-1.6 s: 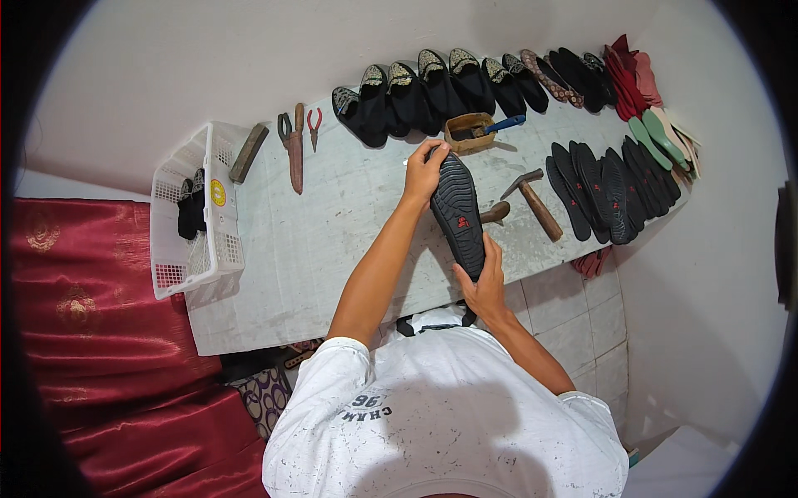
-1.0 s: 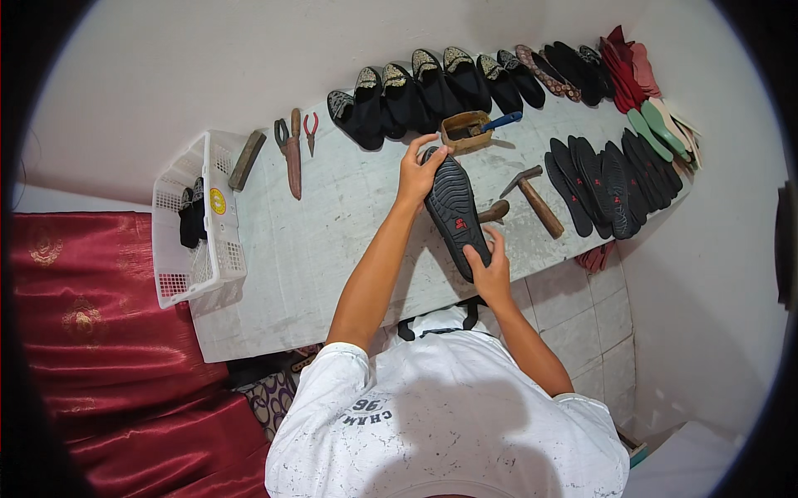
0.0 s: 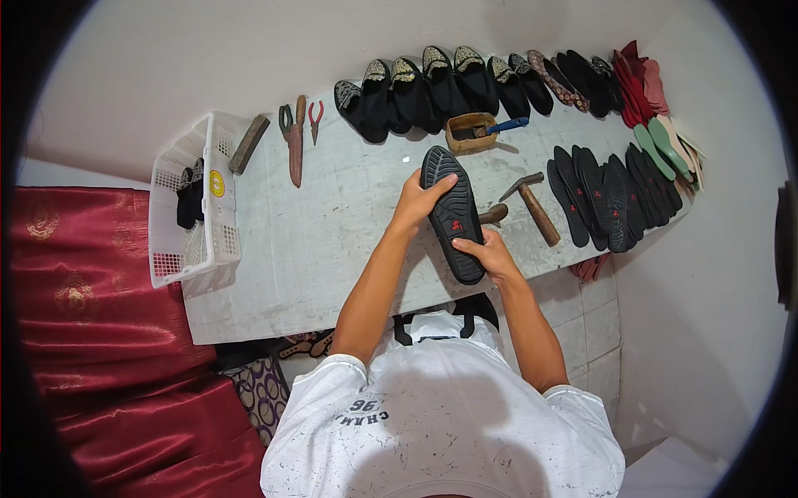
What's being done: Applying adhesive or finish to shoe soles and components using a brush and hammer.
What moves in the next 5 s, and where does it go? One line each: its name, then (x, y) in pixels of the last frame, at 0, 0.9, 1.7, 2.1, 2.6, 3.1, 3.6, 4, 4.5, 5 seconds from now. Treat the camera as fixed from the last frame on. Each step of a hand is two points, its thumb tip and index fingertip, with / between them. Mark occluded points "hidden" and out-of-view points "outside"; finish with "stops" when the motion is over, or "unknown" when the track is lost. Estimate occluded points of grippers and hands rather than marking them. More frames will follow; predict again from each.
wooden-handled hammer: (534, 207) (534, 207) (534, 207) (534, 207) (532, 204) (531, 209) (538, 206) (536, 181) (531, 176) (509, 172)
left hand: (456, 183)/(447, 179) (461, 245)/(461, 235) (453, 235)/(445, 220) (442, 187)/(431, 180) (453, 155)/(451, 164) (437, 148)/(447, 165) (453, 209)/(436, 191) (463, 209)/(452, 191) (467, 203)/(456, 187) (469, 201)/(458, 184)
right hand: (454, 243)/(453, 236) (464, 263)/(462, 246) (470, 236)/(467, 228) (459, 210)/(461, 210) (515, 204)/(529, 198) (525, 215)/(539, 204) (533, 208)/(540, 204) (523, 193)/(518, 182) (497, 203)/(504, 184) (486, 194)/(490, 198)

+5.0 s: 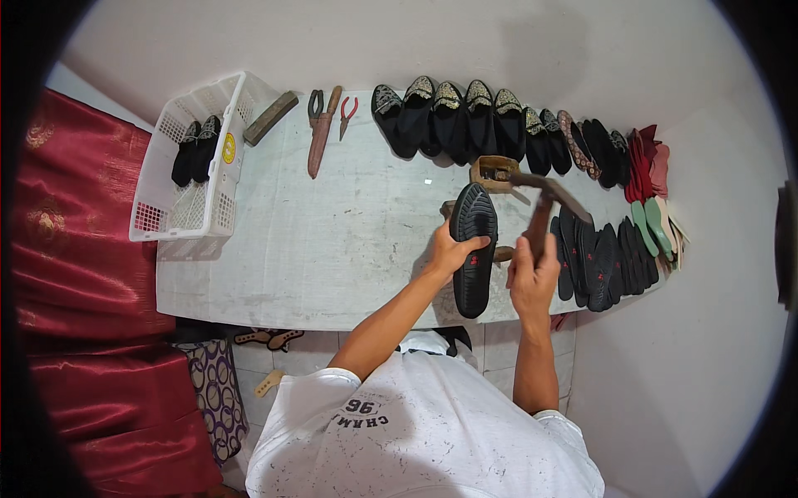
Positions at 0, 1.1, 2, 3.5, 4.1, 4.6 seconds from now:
wooden-handled hammer: (539, 224) (539, 211) (521, 219) (502, 246) (504, 250) (490, 264)
left hand: (488, 239)/(479, 219) (488, 238)/(480, 217) (487, 240)/(479, 220) (488, 192)/(487, 198) (489, 192)/(487, 199) (490, 198)/(487, 203)
right hand: (518, 239)/(518, 243) (512, 221)/(512, 227) (510, 230)/(507, 241) (494, 254)/(494, 263) (494, 262)/(493, 269) (479, 274)/(482, 274)

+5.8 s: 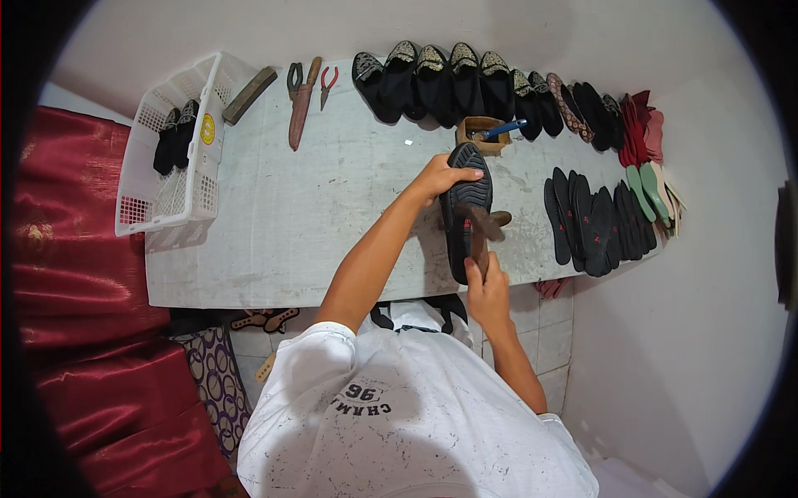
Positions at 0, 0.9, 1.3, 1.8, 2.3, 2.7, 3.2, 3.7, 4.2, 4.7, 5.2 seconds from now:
wooden-handled hammer: (480, 245) (480, 263) (510, 281) (503, 283) (524, 255) (507, 234) (506, 228) (499, 229) (500, 226) (490, 234) (524, 242)
left hand: (480, 175)/(478, 170) (480, 173)/(478, 169) (479, 173)/(477, 169) (479, 173)/(476, 168) (478, 173)/(476, 168) (478, 172)/(474, 167) (478, 172)/(476, 169) (479, 168)/(472, 166) (481, 216)/(467, 178) stops
right hand: (472, 260)/(477, 257) (470, 282)/(478, 276) (488, 285)/(484, 280) (479, 289)/(482, 283) (505, 264)/(498, 264) (496, 250)/(493, 256) (496, 242)/(495, 252) (486, 239)/(488, 245) (492, 237)/(486, 242) (484, 244)/(487, 244) (503, 250)/(499, 246)

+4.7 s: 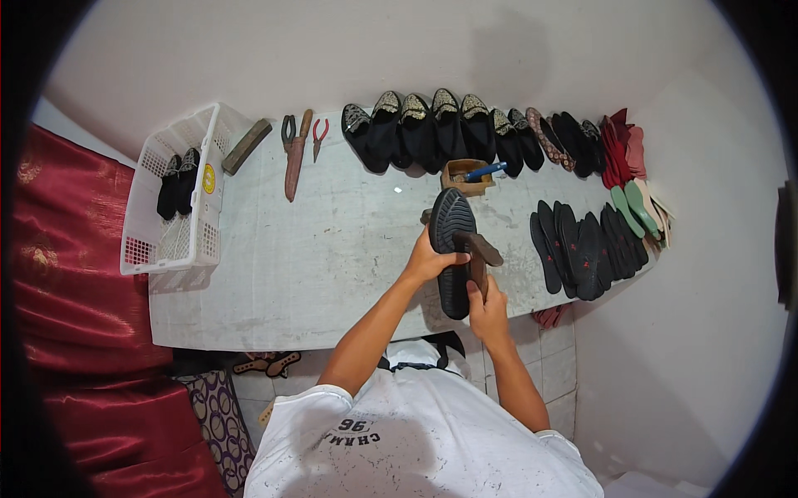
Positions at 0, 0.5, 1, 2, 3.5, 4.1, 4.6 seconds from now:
wooden-handled hammer: (478, 270) (509, 275) (481, 261) (469, 249) (482, 239) (489, 213) (507, 222)
left hand: (468, 256)/(454, 220) (469, 254)/(454, 219) (467, 249)/(459, 224) (467, 248)/(460, 225) (462, 251)/(454, 229) (456, 253)/(447, 232) (451, 215)/(435, 204)
right hand: (472, 280)/(476, 280) (489, 284)/(486, 281) (474, 272)/(474, 280) (467, 264)/(469, 267) (482, 244)/(483, 244) (494, 221)/(488, 240) (512, 225)/(500, 246)

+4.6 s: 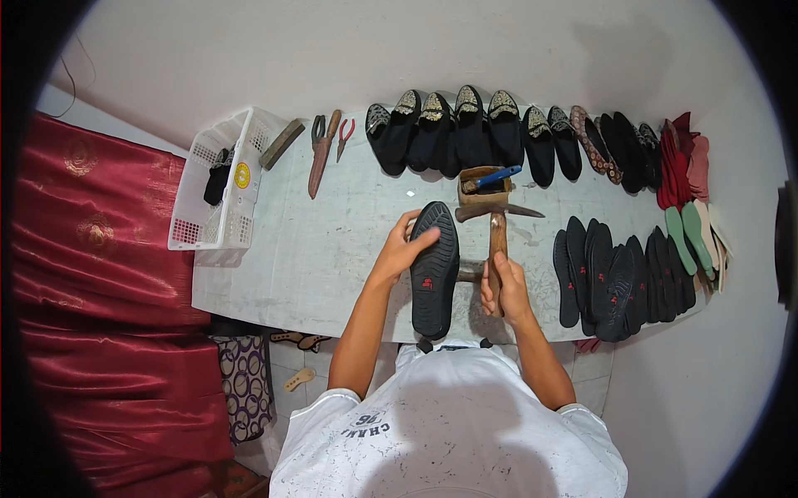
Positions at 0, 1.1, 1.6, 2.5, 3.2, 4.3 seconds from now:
wooden-handled hammer: (497, 247) (480, 250) (482, 264) (485, 270) (504, 255) (484, 284)
left hand: (437, 232)/(431, 217) (433, 214)/(432, 211) (435, 213)/(434, 210) (438, 212)/(438, 210) (438, 212)/(437, 210) (451, 214)/(438, 216)
right hand: (500, 251)/(487, 272) (474, 265)/(475, 273) (476, 279)/(478, 281) (485, 282)/(485, 285) (498, 270)/(493, 286) (471, 297)/(474, 296)

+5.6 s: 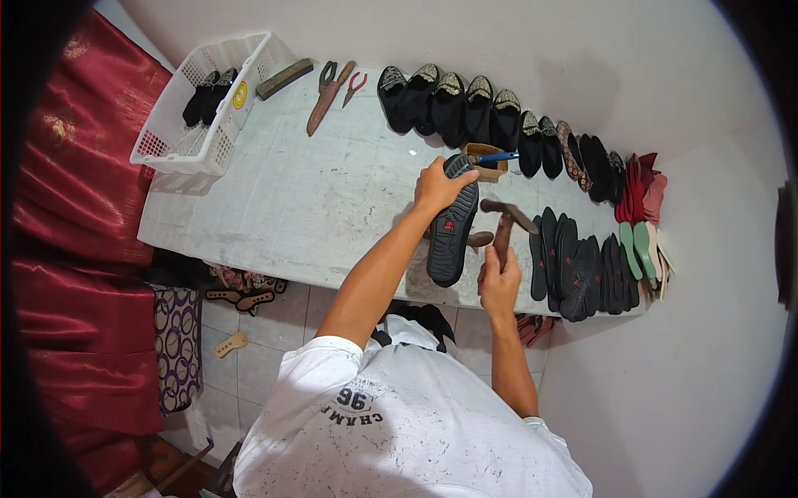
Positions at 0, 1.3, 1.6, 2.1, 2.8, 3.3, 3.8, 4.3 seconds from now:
black shoe with ribbed sole and red logo: (453, 220) (453, 223) (452, 221) (451, 220) (451, 221) (445, 221) (446, 219) (453, 196)
wooden-handled hammer: (503, 239) (480, 260) (522, 246) (522, 263) (498, 267) (482, 250) (483, 248) (486, 229)
left hand: (475, 178)/(447, 175) (479, 176)/(450, 174) (475, 176)/(446, 173) (475, 176)/(447, 174) (471, 171)/(447, 170) (432, 208)/(429, 194) (437, 207)/(424, 187) (458, 189)/(438, 162)
right hand: (486, 250)/(485, 258) (474, 264)/(481, 258) (498, 255)/(496, 259) (497, 272)/(495, 262) (480, 266)/(480, 276) (460, 252)/(463, 243) (460, 248)/(461, 243) (464, 229)/(468, 217)

